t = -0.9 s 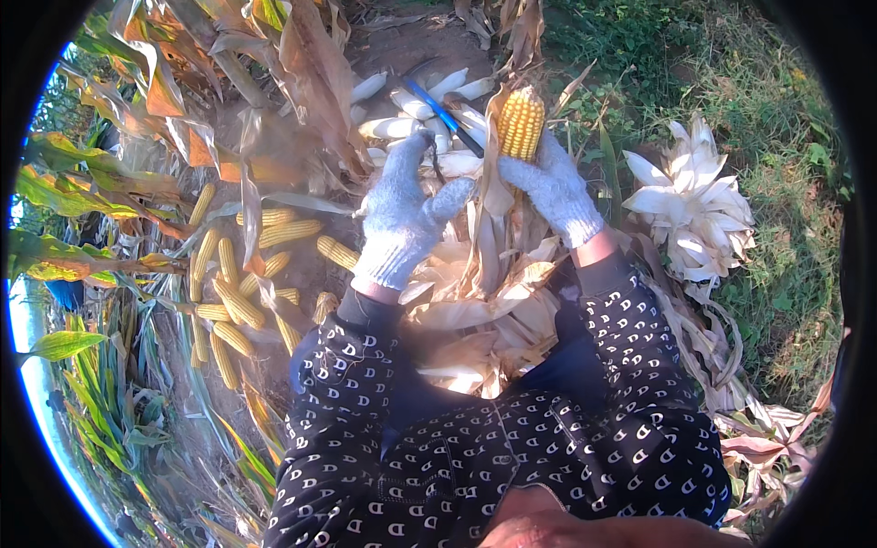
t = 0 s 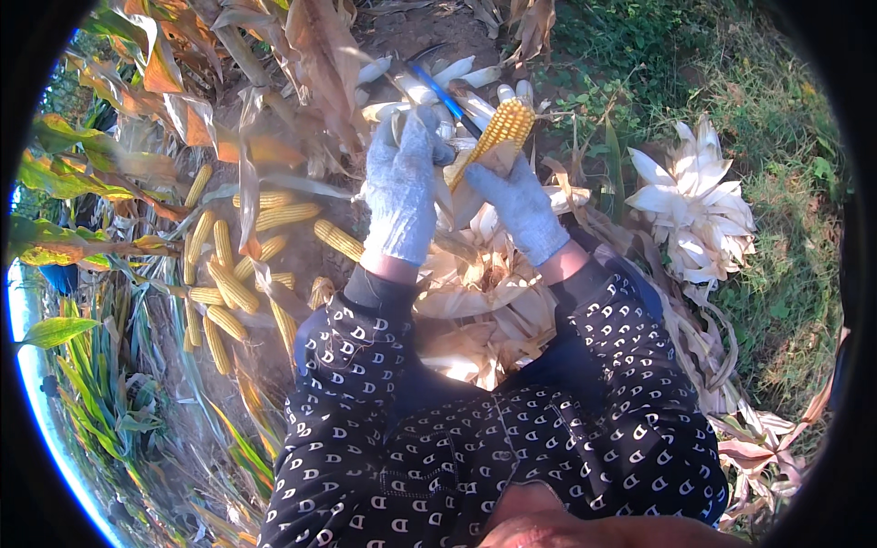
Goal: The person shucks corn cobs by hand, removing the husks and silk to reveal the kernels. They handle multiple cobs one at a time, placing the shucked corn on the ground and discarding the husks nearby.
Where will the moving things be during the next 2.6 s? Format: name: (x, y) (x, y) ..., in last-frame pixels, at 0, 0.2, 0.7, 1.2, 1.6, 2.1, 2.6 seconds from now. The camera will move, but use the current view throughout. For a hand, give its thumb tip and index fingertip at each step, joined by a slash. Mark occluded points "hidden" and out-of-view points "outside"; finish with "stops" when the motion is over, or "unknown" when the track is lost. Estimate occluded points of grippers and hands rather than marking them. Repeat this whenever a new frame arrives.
yellow corn cob: (502, 134) (487, 130) (498, 140) (573, 131) (543, 137) (549, 141) (417, 309)
dry pale corn husk: (459, 185) (486, 160) (461, 212) (496, 202) (462, 245) (500, 275) (508, 310)
left hand: (434, 111)/(435, 113) (507, 167)/(474, 139) (448, 129)/(448, 125) (456, 146)/(447, 137) (529, 222)/(485, 149) (539, 236)/(528, 199) (536, 241)/(529, 217)
right hand: (474, 168)/(474, 155) (465, 172)/(481, 147) (484, 168)/(472, 145) (614, 106)/(587, 100) (565, 116)/(537, 102) (558, 120)/(541, 106) (415, 314)/(397, 256)

